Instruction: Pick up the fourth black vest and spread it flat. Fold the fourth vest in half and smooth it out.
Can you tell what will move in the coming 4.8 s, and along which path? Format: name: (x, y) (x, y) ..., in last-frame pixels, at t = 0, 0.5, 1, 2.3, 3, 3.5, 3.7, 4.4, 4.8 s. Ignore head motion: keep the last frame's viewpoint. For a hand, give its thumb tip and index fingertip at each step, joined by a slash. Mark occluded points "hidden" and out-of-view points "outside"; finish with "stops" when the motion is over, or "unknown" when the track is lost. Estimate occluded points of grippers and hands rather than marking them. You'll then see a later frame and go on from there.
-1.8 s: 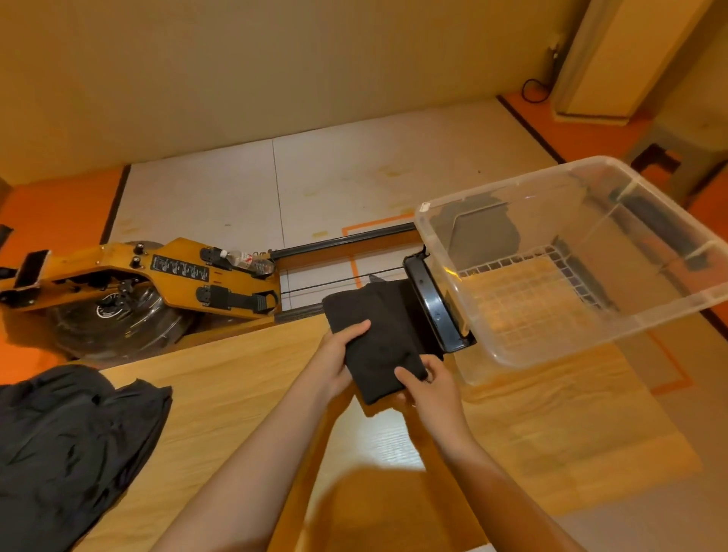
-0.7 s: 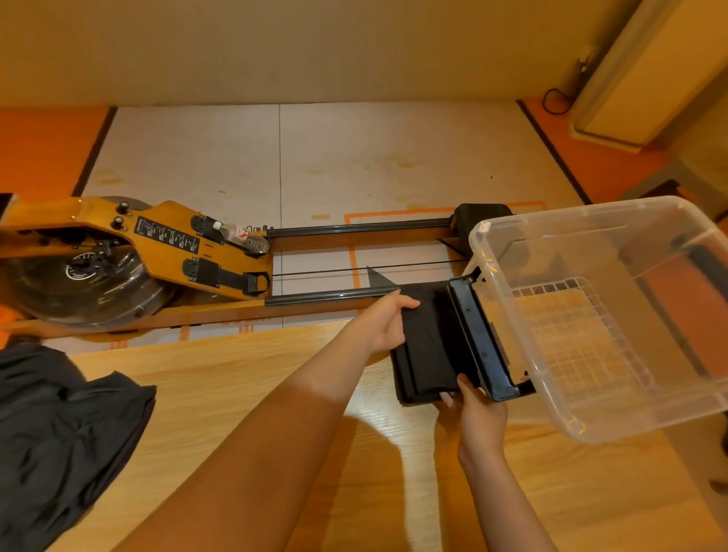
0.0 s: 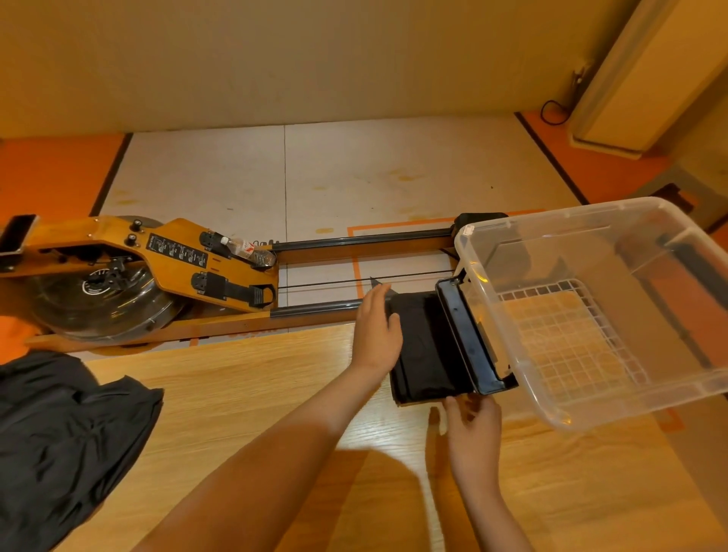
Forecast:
black vest: (66, 438) (66, 438) (66, 438) outside outside (51, 402) (104, 341) (110, 292) (173, 397)
left hand: (393, 311)/(387, 280) (409, 357)/(411, 323) (342, 393)/(329, 348) outside outside outside outside outside (67, 221)/(109, 168)
right hand: (450, 398)/(457, 400) (409, 466)/(423, 387) (370, 437)/(370, 381) (16, 502)/(9, 514) outside outside/(55, 258) outside/(22, 100) outside outside

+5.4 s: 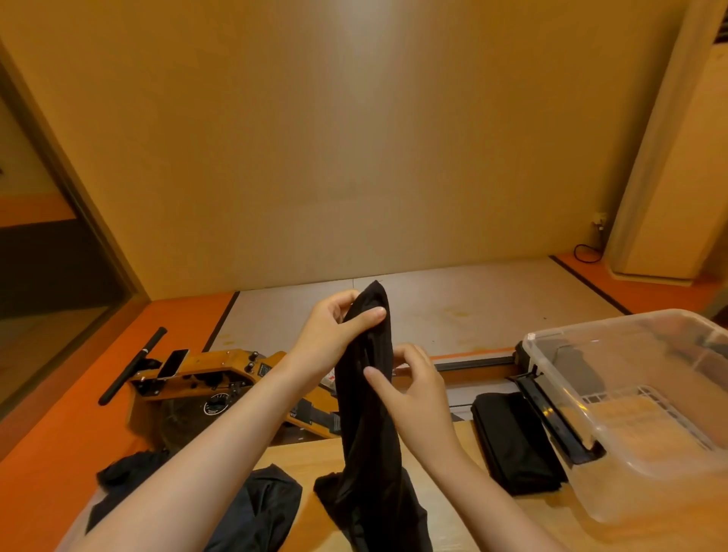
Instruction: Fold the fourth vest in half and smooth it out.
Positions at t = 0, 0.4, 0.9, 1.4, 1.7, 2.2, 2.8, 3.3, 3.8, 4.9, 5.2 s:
black vest: (370, 432) (359, 414) (340, 403) (323, 414) (341, 408) (343, 385) (344, 315) (375, 376) (371, 506) outside outside
left hand: (383, 309)/(382, 310) (346, 272)/(347, 278) (309, 255)/(311, 259) (225, 277)/(230, 282) (200, 292)/(207, 296) (197, 294)/(203, 295) (184, 244)/(183, 243) (205, 355)/(207, 351) (204, 546)/(207, 540) outside outside
right hand: (364, 369)/(372, 357) (391, 404)/(399, 407) (367, 461)/(367, 437) (432, 418)/(437, 421) (444, 356)/(450, 370) (446, 290)/(450, 306) (459, 186)/(457, 195) (484, 292)/(485, 297) (528, 476)/(524, 479) outside outside

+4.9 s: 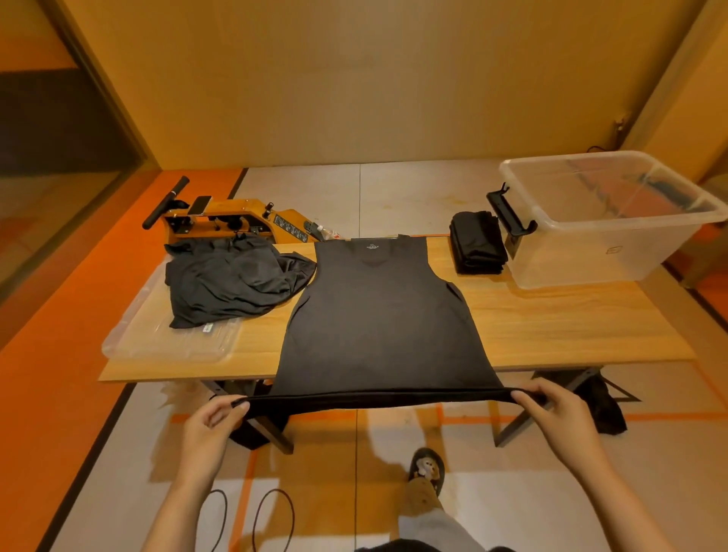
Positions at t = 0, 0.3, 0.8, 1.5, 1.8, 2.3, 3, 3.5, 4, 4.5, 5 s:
black vest: (381, 324) (379, 329) (370, 339) (372, 341) (378, 321) (377, 295) (379, 302) (379, 324) (378, 299) (373, 226) (323, 248)
left hand: (246, 408)/(250, 400) (236, 412)/(241, 404) (229, 388)/(234, 384) (234, 359)/(239, 355) (254, 300)/(258, 298) (292, 237)/(285, 237) (337, 346)/(325, 328) (273, 408)/(307, 355) (278, 328)/(287, 323) (231, 162)/(234, 165) (157, 185)/(165, 186)
right hand: (511, 391)/(512, 393) (522, 405)/(512, 404) (530, 374)/(518, 377) (517, 348)/(512, 353) (504, 291)/(497, 299) (454, 222)/(461, 218) (421, 331)/(431, 318) (463, 397)/(446, 344) (479, 323)/(468, 308) (510, 152)/(508, 156) (442, 191)/(434, 202)

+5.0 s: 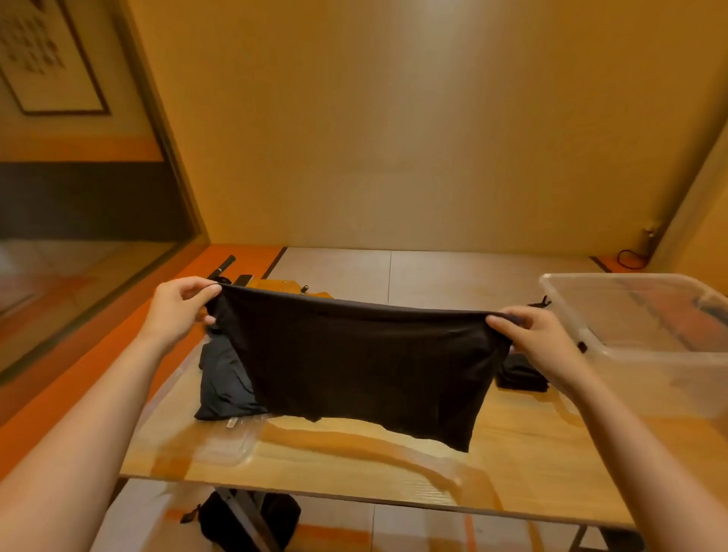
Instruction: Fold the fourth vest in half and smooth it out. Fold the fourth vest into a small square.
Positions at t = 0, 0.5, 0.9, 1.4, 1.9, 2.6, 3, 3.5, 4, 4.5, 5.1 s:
black vest: (364, 362) (332, 358) (423, 407) (419, 403) (424, 417) (420, 414) (419, 396) (417, 396) (419, 408) (414, 418) (409, 432)
left hand: (216, 288)/(223, 288) (257, 228)/(258, 229) (415, 308)/(411, 297) (396, 424)/(380, 408) (389, 433)/(377, 413) (394, 355)/(384, 341) (394, 390)/(381, 371) (373, 420)/(359, 397) (372, 515)/(371, 440) (320, 523)/(361, 471) (320, 485)/(335, 485)
right hand: (489, 316)/(480, 326) (441, 343)/(431, 349) (527, 444)/(526, 430) (434, 449)/(436, 422) (439, 442)/(445, 438) (430, 369)/(436, 357) (441, 396)/(447, 379) (461, 420)/(466, 408) (456, 542)/(460, 465) outside/(468, 490) (491, 508)/(477, 489)

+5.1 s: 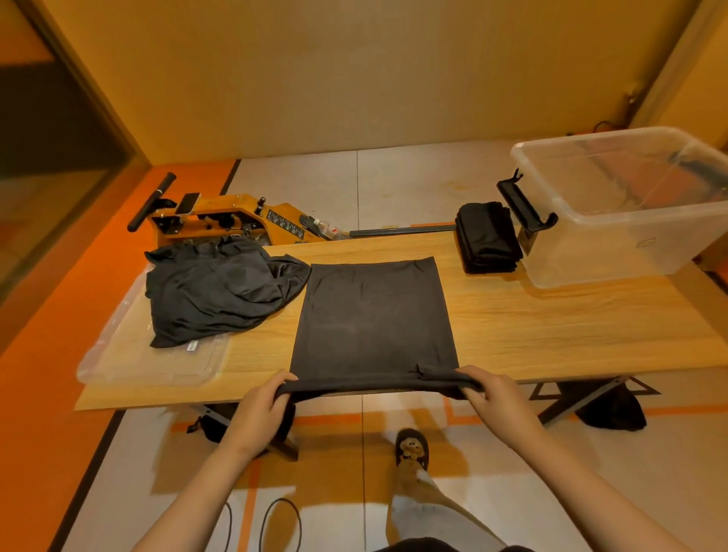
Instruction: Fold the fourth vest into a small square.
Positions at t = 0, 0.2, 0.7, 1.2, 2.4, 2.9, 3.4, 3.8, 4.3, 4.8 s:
black vest: (375, 330) (374, 344) (371, 316) (374, 310) (386, 322) (372, 287) (342, 255) (358, 247) (377, 166) (382, 297)
left hand: (289, 391)/(304, 389) (287, 392)/(295, 392) (298, 279)/(305, 282) (346, 312)/(334, 300) (424, 285)/(433, 281) (346, 242)/(351, 235) (285, 219)/(290, 211) (304, 189)/(306, 186) (324, 173)/(329, 168) (362, 361)/(368, 338)
right hand: (460, 388)/(446, 373) (458, 393)/(446, 385) (440, 285)/(427, 277) (416, 297)/(418, 280) (436, 331)/(442, 334) (422, 252)/(423, 251) (409, 206)/(402, 205) (419, 169)/(412, 170) (433, 152)/(426, 152) (442, 334)/(435, 324)

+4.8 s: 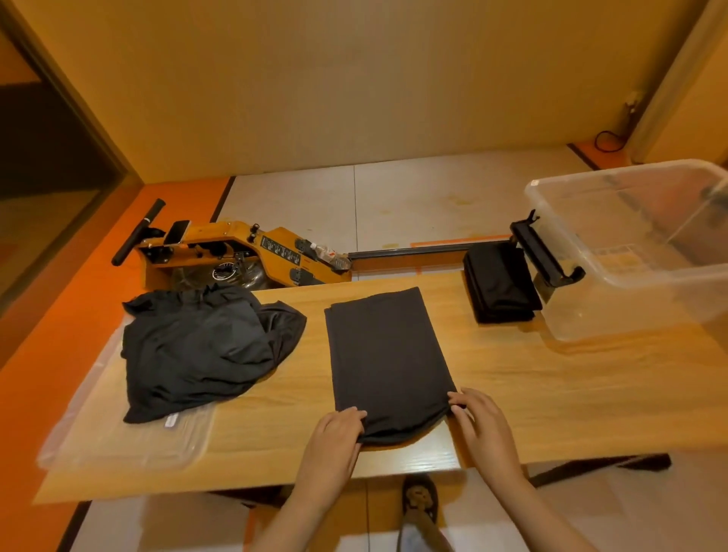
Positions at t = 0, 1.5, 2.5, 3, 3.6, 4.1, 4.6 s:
black vest: (387, 364) (391, 384) (389, 378) (388, 383) (389, 377) (387, 374) (394, 364)
left hand: (365, 446)/(371, 416) (348, 348)/(344, 354) (340, 341)/(327, 331) (381, 384)/(364, 358) (366, 358)/(340, 339) (384, 376)/(360, 354) (390, 383)/(376, 357)
right hand: (456, 410)/(448, 397) (435, 339)/(436, 343) (439, 324)/(445, 314) (393, 377)/(397, 351) (418, 368)/(434, 346) (403, 367)/(408, 344) (392, 360)/(394, 341)

